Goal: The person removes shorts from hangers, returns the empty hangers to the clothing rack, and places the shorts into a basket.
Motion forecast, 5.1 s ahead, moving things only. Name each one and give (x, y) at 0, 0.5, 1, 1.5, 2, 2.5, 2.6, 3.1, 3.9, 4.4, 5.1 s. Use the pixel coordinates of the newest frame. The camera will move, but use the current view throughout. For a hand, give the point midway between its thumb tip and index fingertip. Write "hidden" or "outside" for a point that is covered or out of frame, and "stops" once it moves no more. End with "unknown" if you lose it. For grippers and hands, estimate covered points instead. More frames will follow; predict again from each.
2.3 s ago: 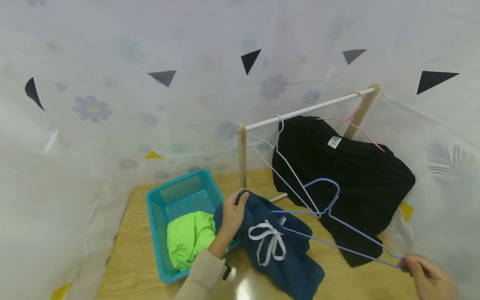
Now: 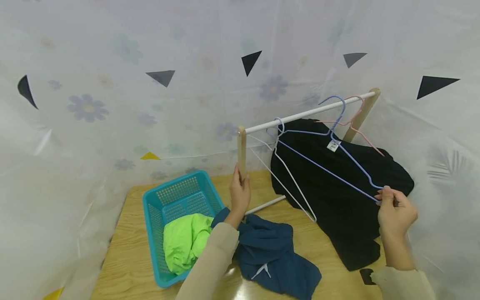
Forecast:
dark blue shorts: (271, 253) (271, 253) (271, 253) (271, 253) (267, 251) (265, 248) (265, 248) (265, 249) (267, 247) (269, 242) (257, 242)
blue wire hanger: (330, 154) (310, 157) (308, 157) stops
left hand: (245, 169) (244, 169) (244, 170) (244, 170) (245, 170) (245, 170) (245, 170) (245, 170) (244, 173) (211, 191) (152, 223)
right hand: (386, 189) (362, 188) (358, 190) (308, 219) (265, 256) (267, 250) (267, 249) (271, 242) (285, 239) (289, 235) (275, 233)

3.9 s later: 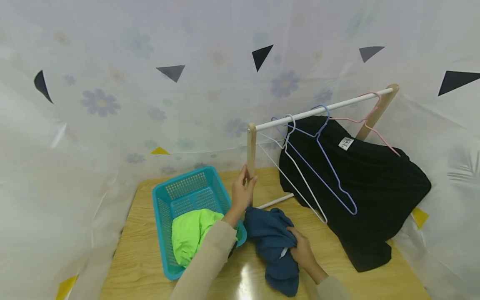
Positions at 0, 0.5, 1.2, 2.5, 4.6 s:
dark blue shorts: (275, 245) (276, 241) (265, 240) (213, 223) (198, 214)
left hand: (252, 170) (219, 188) (161, 217) (159, 229) (162, 226)
right hand: (293, 237) (297, 234) (283, 231) (229, 208) (229, 206)

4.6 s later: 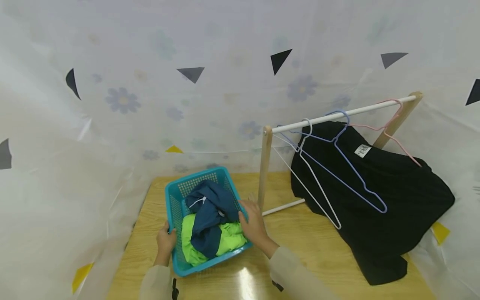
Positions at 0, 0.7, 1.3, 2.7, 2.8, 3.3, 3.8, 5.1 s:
black shorts: (372, 196) (372, 196) (372, 196) (370, 196) (370, 196) (369, 199) (369, 200) (383, 223)
pink wire hanger: (381, 142) (381, 142) (381, 142) (381, 142) (381, 142) (380, 146) (376, 146) (414, 194)
left hand: (173, 222) (172, 225) (194, 201) (265, 170) (265, 170) (265, 170) (266, 172) (268, 173)
right hand: (240, 207) (296, 236) (338, 247) (436, 175) (436, 176) (431, 184) (431, 184) (467, 261)

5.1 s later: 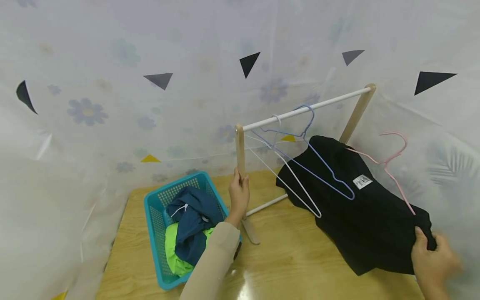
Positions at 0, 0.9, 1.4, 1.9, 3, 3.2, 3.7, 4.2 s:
black shorts: (355, 208) hidden hidden (315, 239) (341, 240) (326, 240) (311, 239) (301, 240)
pink wire hanger: (379, 178) hidden hidden (313, 228) (341, 210) (325, 210) (296, 209) (279, 212)
left hand: (247, 172) (244, 171) (244, 170) (244, 175) (280, 196) (277, 201) (270, 201) (254, 204)

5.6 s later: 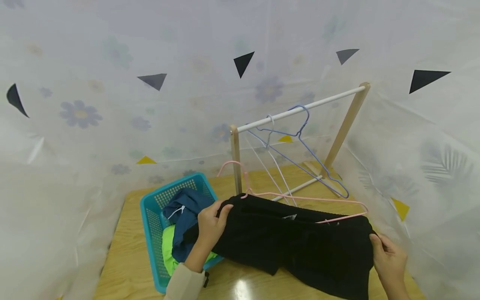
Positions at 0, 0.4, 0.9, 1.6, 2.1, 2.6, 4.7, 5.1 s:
black shorts: (290, 243) (285, 244) (283, 249) (287, 256) (288, 256) (289, 252) (295, 257) (295, 257)
pink wire hanger: (266, 208) (266, 207) (277, 214) (293, 228) (300, 229) (307, 229) (386, 153) (346, 139)
left hand: (232, 207) (233, 206) (246, 213) (264, 219) (269, 211) (265, 201) (238, 176) (239, 175)
right hand: (373, 233) (352, 240) (321, 246) (374, 229) (378, 251) (400, 258) outside (432, 179)

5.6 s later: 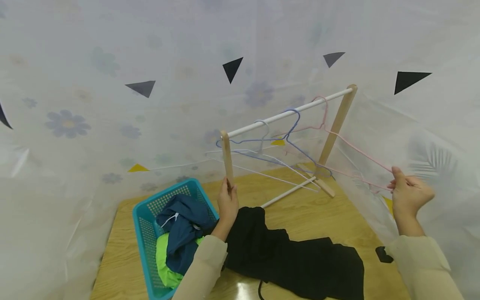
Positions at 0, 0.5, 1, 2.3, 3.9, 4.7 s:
left hand: (233, 180) (234, 179) (234, 180) (235, 179) (145, 242) unknown
right hand: (398, 172) (394, 176) (373, 212) (256, 257) (280, 244) unknown

